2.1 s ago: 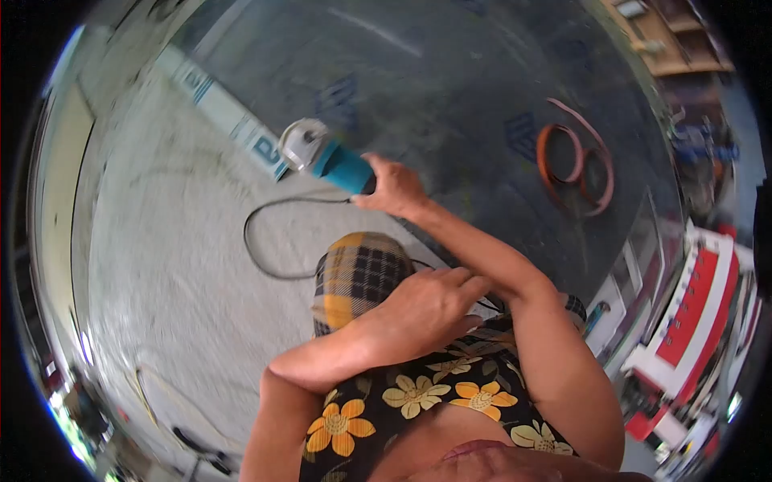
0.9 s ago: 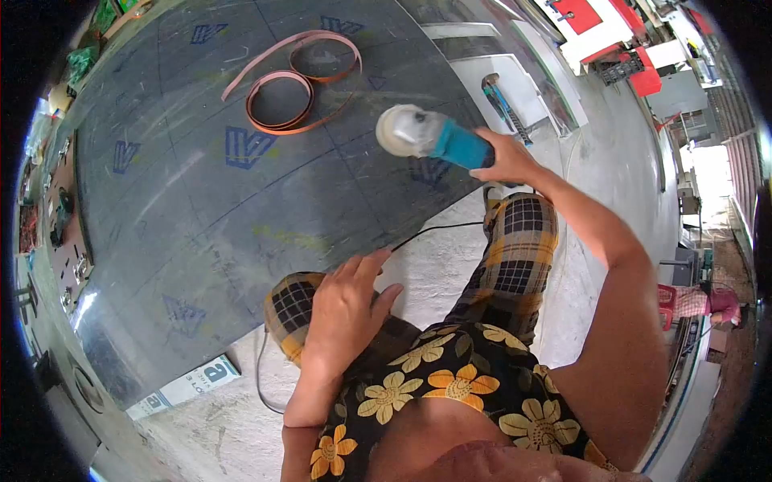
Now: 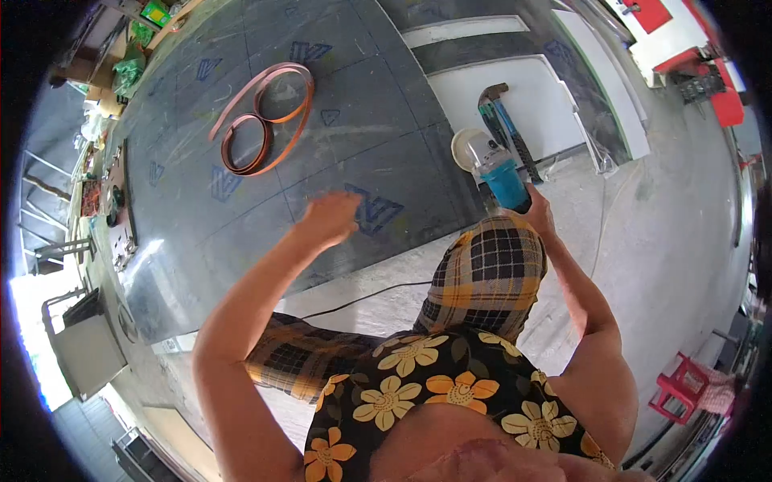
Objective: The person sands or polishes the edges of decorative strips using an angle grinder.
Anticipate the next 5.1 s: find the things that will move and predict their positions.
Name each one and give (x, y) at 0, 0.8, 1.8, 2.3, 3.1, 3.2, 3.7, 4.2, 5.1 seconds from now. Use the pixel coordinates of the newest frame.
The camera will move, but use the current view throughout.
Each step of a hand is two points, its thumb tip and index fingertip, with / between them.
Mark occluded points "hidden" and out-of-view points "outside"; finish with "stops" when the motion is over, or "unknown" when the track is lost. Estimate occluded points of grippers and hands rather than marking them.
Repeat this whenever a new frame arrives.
teal corded angle grinder: (504, 181) (460, 96) (461, 93) (453, 90) (401, 9) outside outside outside outside
left hand: (353, 229)/(354, 201) (409, 203)/(398, 161) (502, 231)/(498, 225) (440, 209)/(430, 213) (409, 122)/(376, 89) (414, 116)/(376, 82) stops
right hand: (504, 211)/(517, 185) (460, 120)/(473, 112) (457, 111)/(464, 111) (449, 107)/(459, 106) (397, 30)/(416, 20) (396, 19)/(414, 10) (404, 2)/outside outside outside

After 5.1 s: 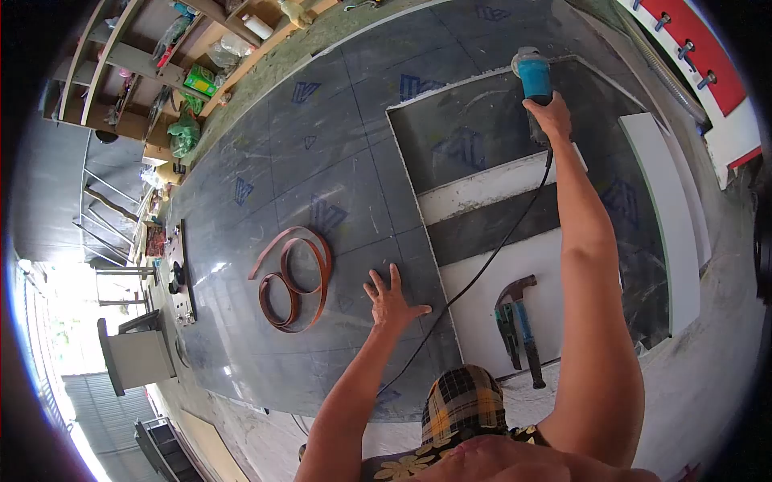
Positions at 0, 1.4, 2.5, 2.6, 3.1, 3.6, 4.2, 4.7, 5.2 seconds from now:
teal corded angle grinder: (536, 83) (576, 84) (666, 179) (664, 186) (547, 198) (488, 250) (595, 240) (539, 299) (594, 308)
left hand: (427, 314)/(392, 264) (429, 313)/(390, 263) (428, 311)/(389, 262) (429, 311)/(390, 262) (430, 310)/(389, 260) (416, 322)/(383, 277) (387, 383)/(363, 356) (401, 393)/(383, 368) (399, 395)/(384, 373)
right hand: (523, 102)/(550, 94) (560, 95)/(586, 93) (646, 177)/(659, 196) (643, 185)/(656, 202) (537, 228)/(553, 210) (483, 284)/(505, 256) (577, 261)/(597, 254) (527, 330)/(553, 301) (574, 334)/(598, 313)

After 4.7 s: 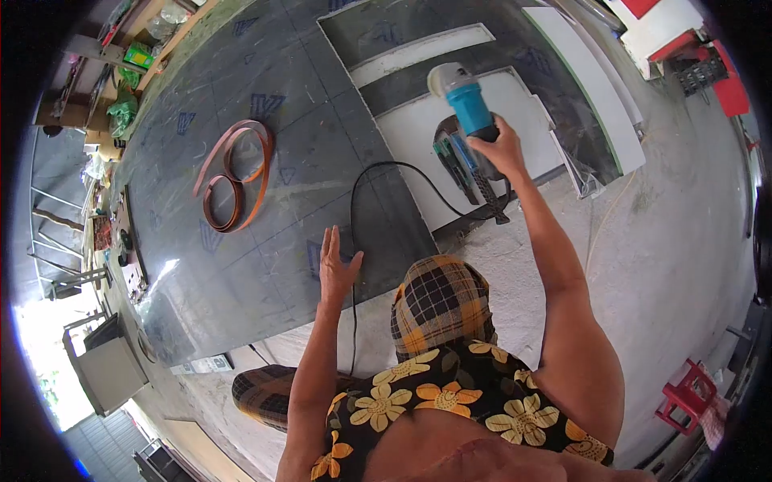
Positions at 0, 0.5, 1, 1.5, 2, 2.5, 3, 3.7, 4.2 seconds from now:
teal corded angle grinder: (470, 111) (528, 120) (559, 158) (472, 162) (350, 192) (337, 206) (315, 209) (213, 316) (194, 331)
left hand: (359, 255)/(334, 226) (358, 261)/(336, 233) (359, 257)/(339, 230) (370, 270)/(353, 253) (359, 288)/(356, 279) (266, 306)/(268, 298) (296, 317)/(290, 304) (218, 334)/(216, 329) (213, 353)/(214, 361)
right hand: (468, 139)/(485, 116) (517, 144)/(535, 130) (548, 176)/(565, 169) (472, 196)/(483, 168) (371, 219)/(369, 188) (360, 226)/(350, 187) (341, 234)/(330, 191) (231, 332)/(222, 305) (206, 347)/(196, 319)

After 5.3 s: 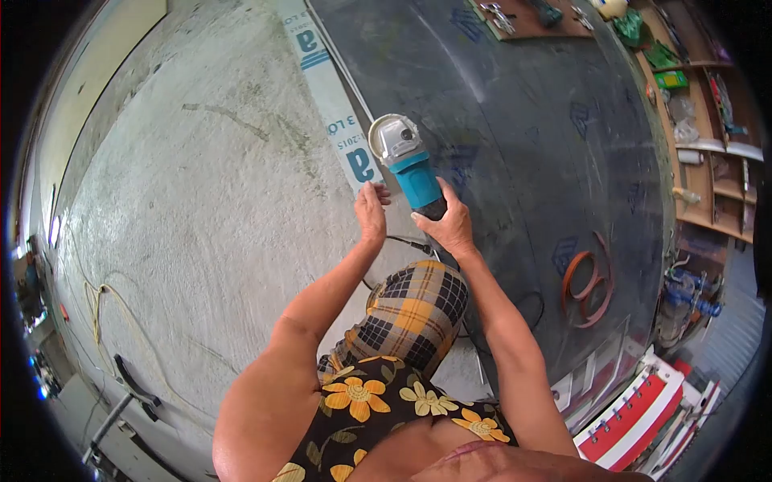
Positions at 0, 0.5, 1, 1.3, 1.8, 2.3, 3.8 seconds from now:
teal corded angle grinder: (416, 181) (474, 281) (481, 283) (495, 285) (453, 233) (408, 134) (332, 1)
left hand: (366, 182)/(381, 185) (397, 211)/(406, 219) (407, 272)/(401, 275) (376, 241)/(366, 240) (345, 161)/(326, 144) (348, 112)/(311, 89) (363, 116)/(329, 79)
right hand: (415, 214)/(437, 179) (477, 312)/(491, 274) (486, 311)/(497, 273) (495, 315)/(510, 277) (456, 271)/(478, 227) (403, 169)/(434, 136) (329, 18)/(348, 4)

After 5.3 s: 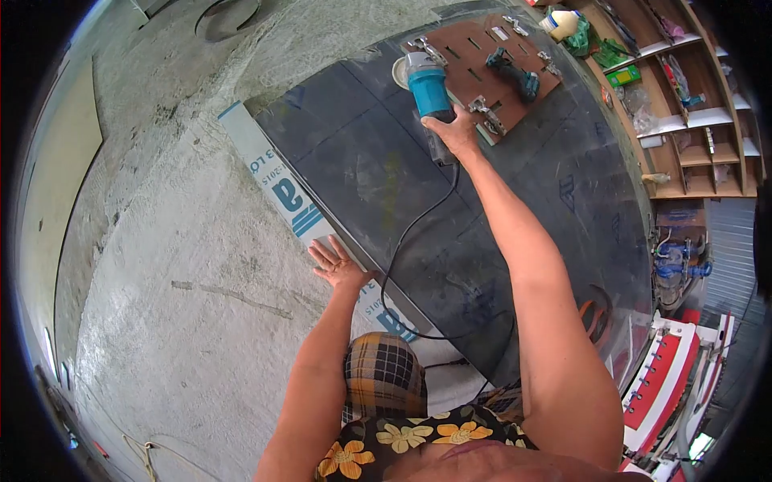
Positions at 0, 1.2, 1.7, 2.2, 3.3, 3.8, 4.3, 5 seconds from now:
teal corded angle grinder: (429, 95) (481, 325) (491, 328) (512, 330) (542, 338) (534, 341) (486, 350) (491, 348)
long white strip with teal lettering: (321, 236) (321, 236) (328, 256) (363, 276) (407, 263) (424, 265) (428, 283) (428, 283)
left hand: (380, 273)/(326, 235) (366, 273)/(313, 257) (347, 277)/(339, 260) (387, 275)/(375, 274) (435, 253)/(379, 258) (435, 244)/(378, 235) (388, 258)/(362, 242) (420, 276)/(438, 250)
right hand: (423, 121)/(441, 110) (472, 361)/(488, 328) (481, 360)/(493, 333) (498, 362)/(509, 338) (525, 369)/(537, 346) (519, 369)/(532, 344) (478, 379)/(499, 347) (481, 379)/(501, 347)

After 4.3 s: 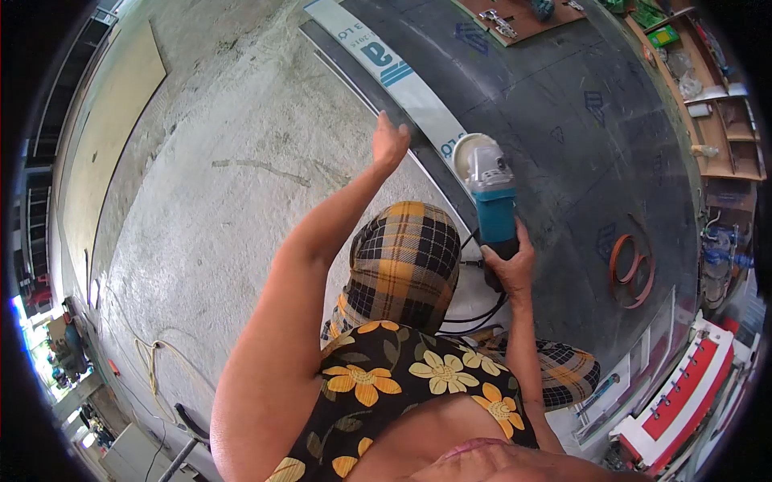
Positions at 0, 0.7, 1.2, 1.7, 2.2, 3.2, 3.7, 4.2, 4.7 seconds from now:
teal corded angle grinder: (495, 213) (500, 213) (530, 211) (528, 208) (510, 207) (509, 225) (463, 208) (472, 234) (496, 279)
long white strip with teal lettering: (416, 101) (416, 101) (424, 104) (415, 119) (407, 119) (398, 113) stops
left hand: (403, 125)/(382, 113) (429, 134)/(443, 103) (440, 144)/(466, 128) (425, 158)/(448, 132) (451, 156)/(425, 122) (419, 153)/(400, 128) (403, 156)/(402, 142) (406, 155)/(407, 143) (404, 156)/(408, 147)
right hand: (484, 248)/(512, 216) (487, 247)/(514, 219) (512, 243)/(534, 222) (513, 243)/(540, 215) (496, 243)/(519, 217) (498, 263)/(524, 227) (453, 249)/(486, 208) (460, 275)/(493, 240) (477, 312)/(511, 283)

